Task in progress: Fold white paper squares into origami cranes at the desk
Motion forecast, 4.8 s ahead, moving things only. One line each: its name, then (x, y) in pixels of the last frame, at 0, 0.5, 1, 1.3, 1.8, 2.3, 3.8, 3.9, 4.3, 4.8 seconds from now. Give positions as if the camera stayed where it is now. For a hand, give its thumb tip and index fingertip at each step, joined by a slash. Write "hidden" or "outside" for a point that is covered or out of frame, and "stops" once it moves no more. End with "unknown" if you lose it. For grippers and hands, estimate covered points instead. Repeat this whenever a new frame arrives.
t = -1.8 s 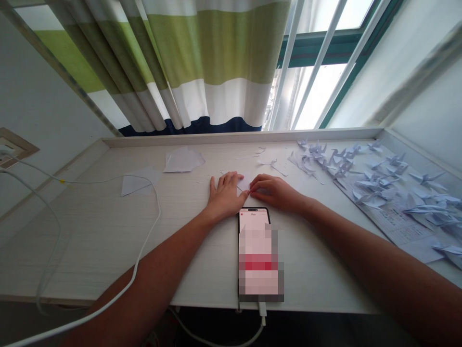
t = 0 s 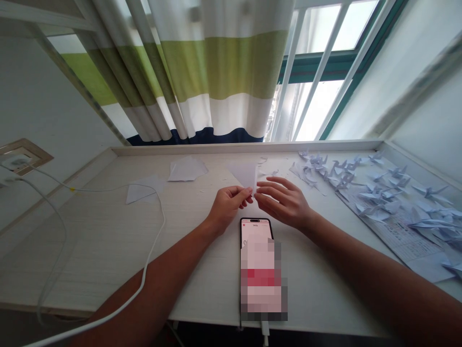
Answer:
right hand: (258, 201)/(254, 200) (256, 205)/(252, 204) (257, 203)/(253, 203) (257, 204)/(252, 203) (256, 204)/(252, 205) (257, 201)/(254, 202) (261, 199)/(257, 203) (265, 192)/(262, 196) (259, 197)/(256, 196) (258, 203)/(252, 206)

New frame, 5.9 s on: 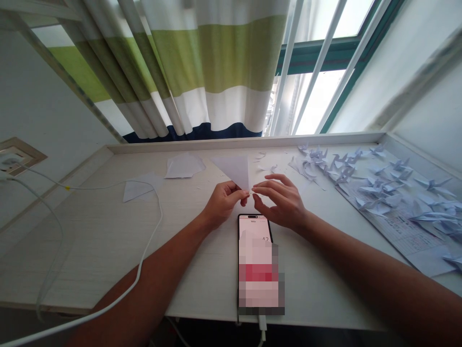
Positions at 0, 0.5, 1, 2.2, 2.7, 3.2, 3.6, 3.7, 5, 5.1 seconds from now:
folded white paper square: (237, 169) (239, 170) (239, 169) (238, 171) (237, 169) (238, 170) (239, 169) (239, 171) (239, 182) (239, 182)
left hand: (250, 191)/(246, 200) (251, 193)/(247, 201) (252, 193)/(248, 200) (250, 190)/(247, 199) (251, 188)/(248, 197) (251, 191)/(248, 199) (251, 190)/(249, 199) (252, 189)/(249, 199) (244, 200)/(250, 194) (245, 200)/(251, 193)

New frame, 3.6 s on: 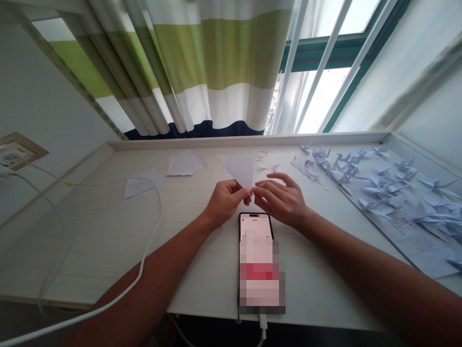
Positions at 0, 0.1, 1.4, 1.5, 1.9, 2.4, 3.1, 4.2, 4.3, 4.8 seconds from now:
folded white paper square: (241, 168) (241, 170) (241, 181) (241, 180) (241, 180) (241, 180) (242, 180) (238, 189) stops
left hand: (253, 189)/(251, 197) (254, 188)/(251, 197) (245, 199)/(251, 193) (246, 199)/(252, 192) (246, 198)/(252, 192) (244, 198)/(251, 194) (244, 195)/(252, 190) (244, 194)/(247, 181) (243, 195)/(242, 175) (241, 193)/(241, 175)
right hand: (255, 194)/(251, 195) (255, 192)/(252, 193) (255, 192)/(253, 195) (255, 192)/(254, 195) (255, 190)/(256, 195) (257, 184)/(256, 187) (254, 187)/(251, 192) (265, 180)/(260, 179) (260, 185)/(255, 184) (264, 185)/(258, 191)

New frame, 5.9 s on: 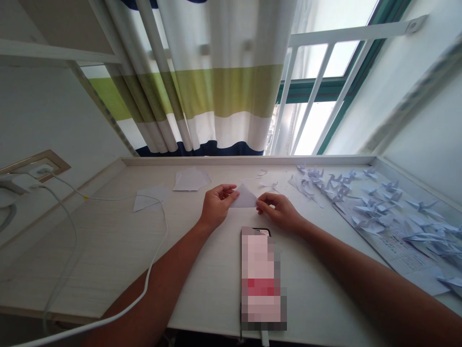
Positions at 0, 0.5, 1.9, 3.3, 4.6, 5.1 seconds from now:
folded white paper square: (243, 199) (246, 199) (249, 201) (252, 192) (260, 200) (260, 207)
left hand: (240, 191)/(236, 186) (242, 192)/(240, 190) (250, 199)/(244, 203) (239, 188)/(236, 188) (259, 202)/(254, 197) (261, 208)/(259, 211)
right hand: (257, 202)/(258, 209) (263, 194)/(260, 193) (262, 191)/(260, 197) (263, 193)/(260, 193) (260, 191)/(259, 194) (259, 195)/(258, 197)

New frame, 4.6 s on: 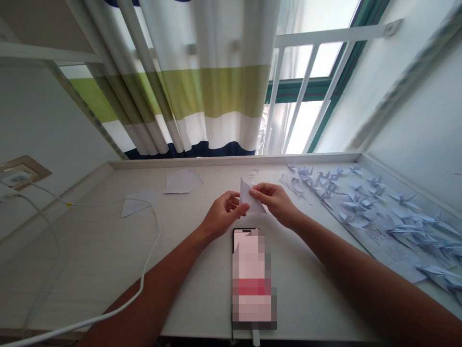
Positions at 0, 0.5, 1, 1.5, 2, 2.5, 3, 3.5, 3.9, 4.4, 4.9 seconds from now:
folded white paper square: (250, 200) (250, 207) (254, 212) (255, 211) (251, 205) (251, 200) (250, 203) (248, 201) (247, 199) (237, 189) (236, 192)
left hand: (249, 202)/(244, 197) (251, 207)/(249, 211) (253, 212)/(250, 217) (253, 210)/(251, 215) (251, 205)/(247, 210) (248, 202)/(248, 213) (250, 209)/(247, 213) (248, 206)/(244, 213) (247, 204)/(241, 211) (238, 194)/(234, 202) (244, 202)/(243, 200)
right hand: (250, 191)/(249, 194) (248, 195)/(248, 197) (249, 190)/(248, 195) (251, 187)/(250, 193) (248, 193)/(249, 202) (250, 193)/(252, 197) (249, 196)/(252, 198) (250, 193)/(249, 203) (249, 194)/(253, 207) (246, 205)/(248, 205) (254, 187)/(254, 187)

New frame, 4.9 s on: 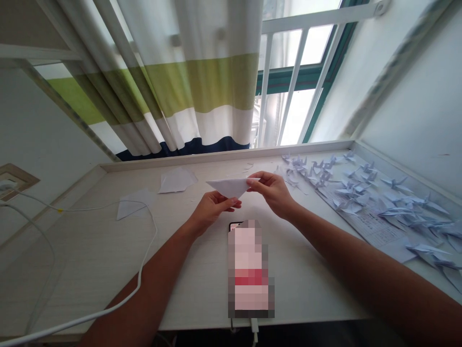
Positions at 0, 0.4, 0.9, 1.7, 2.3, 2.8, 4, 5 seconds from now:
folded white paper square: (230, 187) (238, 196) (239, 198) (240, 196) (241, 192) (243, 198) (243, 192) (244, 187)
left hand: (238, 196)/(238, 194) (233, 192)/(230, 191) (234, 196)/(232, 194) (234, 195)/(232, 193) (234, 192)/(233, 191) (237, 194)/(236, 195) (238, 193)/(236, 201) (243, 202)/(237, 184)
right hand: (247, 181)/(247, 181) (246, 182)/(245, 187) (249, 179)/(246, 188) (248, 179)/(244, 187) (255, 172)/(244, 181) (242, 184)/(241, 190) (244, 182)/(244, 188) (245, 176)/(242, 184)

